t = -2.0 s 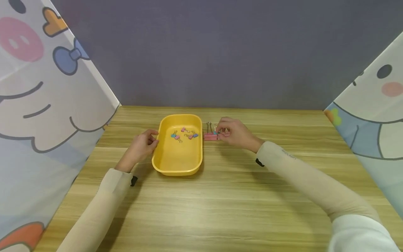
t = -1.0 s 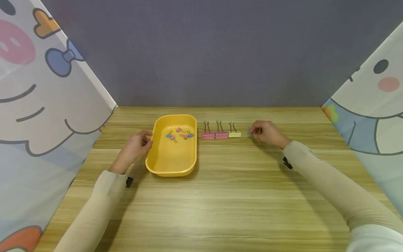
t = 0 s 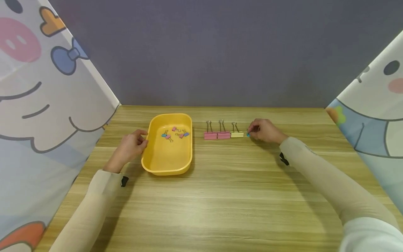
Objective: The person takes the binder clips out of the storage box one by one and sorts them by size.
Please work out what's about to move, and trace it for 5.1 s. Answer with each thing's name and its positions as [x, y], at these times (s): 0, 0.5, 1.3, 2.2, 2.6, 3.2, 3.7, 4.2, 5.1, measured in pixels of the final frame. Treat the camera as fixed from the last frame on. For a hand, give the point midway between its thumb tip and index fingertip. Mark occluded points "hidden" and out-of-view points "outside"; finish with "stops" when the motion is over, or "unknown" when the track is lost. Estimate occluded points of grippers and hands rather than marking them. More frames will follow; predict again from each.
right hand: [251, 134] [233, 123] [198, 127] [176, 134] [177, 134] [179, 135] [179, 133] [178, 137] [172, 136]

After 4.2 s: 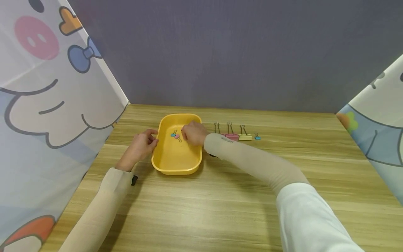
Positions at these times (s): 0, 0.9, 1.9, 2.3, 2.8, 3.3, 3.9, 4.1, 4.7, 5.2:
small pink binder clip: hidden [182, 136] [205, 130] [218, 125] [238, 126] [257, 132] [266, 139] [267, 139] [266, 140] hidden
right hand: [186, 139] [180, 138] [204, 133] [217, 129] [237, 129] [257, 134] [268, 141] [268, 141] [266, 142] [249, 140]

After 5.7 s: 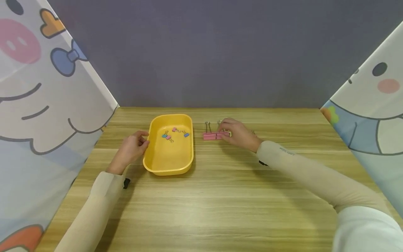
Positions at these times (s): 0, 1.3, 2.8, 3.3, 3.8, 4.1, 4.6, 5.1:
small pink binder clip: [169, 137] [169, 137] [168, 138] [167, 141] [168, 145] [167, 146] [168, 140] [173, 132]
right hand: [219, 135] [172, 141] [168, 143] [166, 143] [165, 146] [164, 149] [167, 142] [172, 136]

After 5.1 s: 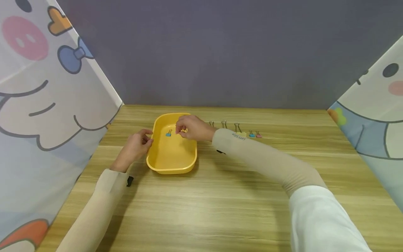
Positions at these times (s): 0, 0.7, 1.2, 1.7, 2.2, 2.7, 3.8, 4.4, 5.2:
small pink binder clip: [178, 132] [202, 121] [230, 126] [251, 129] [268, 131] [267, 137] hidden hidden hidden
right hand: [176, 135] [202, 126] [230, 132] [251, 133] [270, 135] [270, 139] [258, 129] [224, 128] [199, 130]

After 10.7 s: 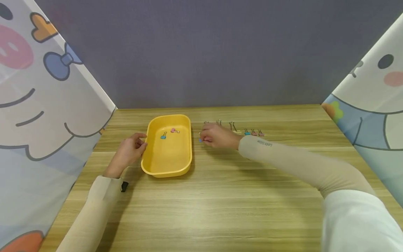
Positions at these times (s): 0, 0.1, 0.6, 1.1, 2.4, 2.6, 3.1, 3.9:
small blue binder clip: [201, 140] [203, 143] [209, 150] [212, 150] [212, 151] [212, 151] [212, 151] hidden
right hand: [202, 142] [205, 145] [210, 153] [213, 154] [187, 134] [180, 134] [169, 132] [164, 136]

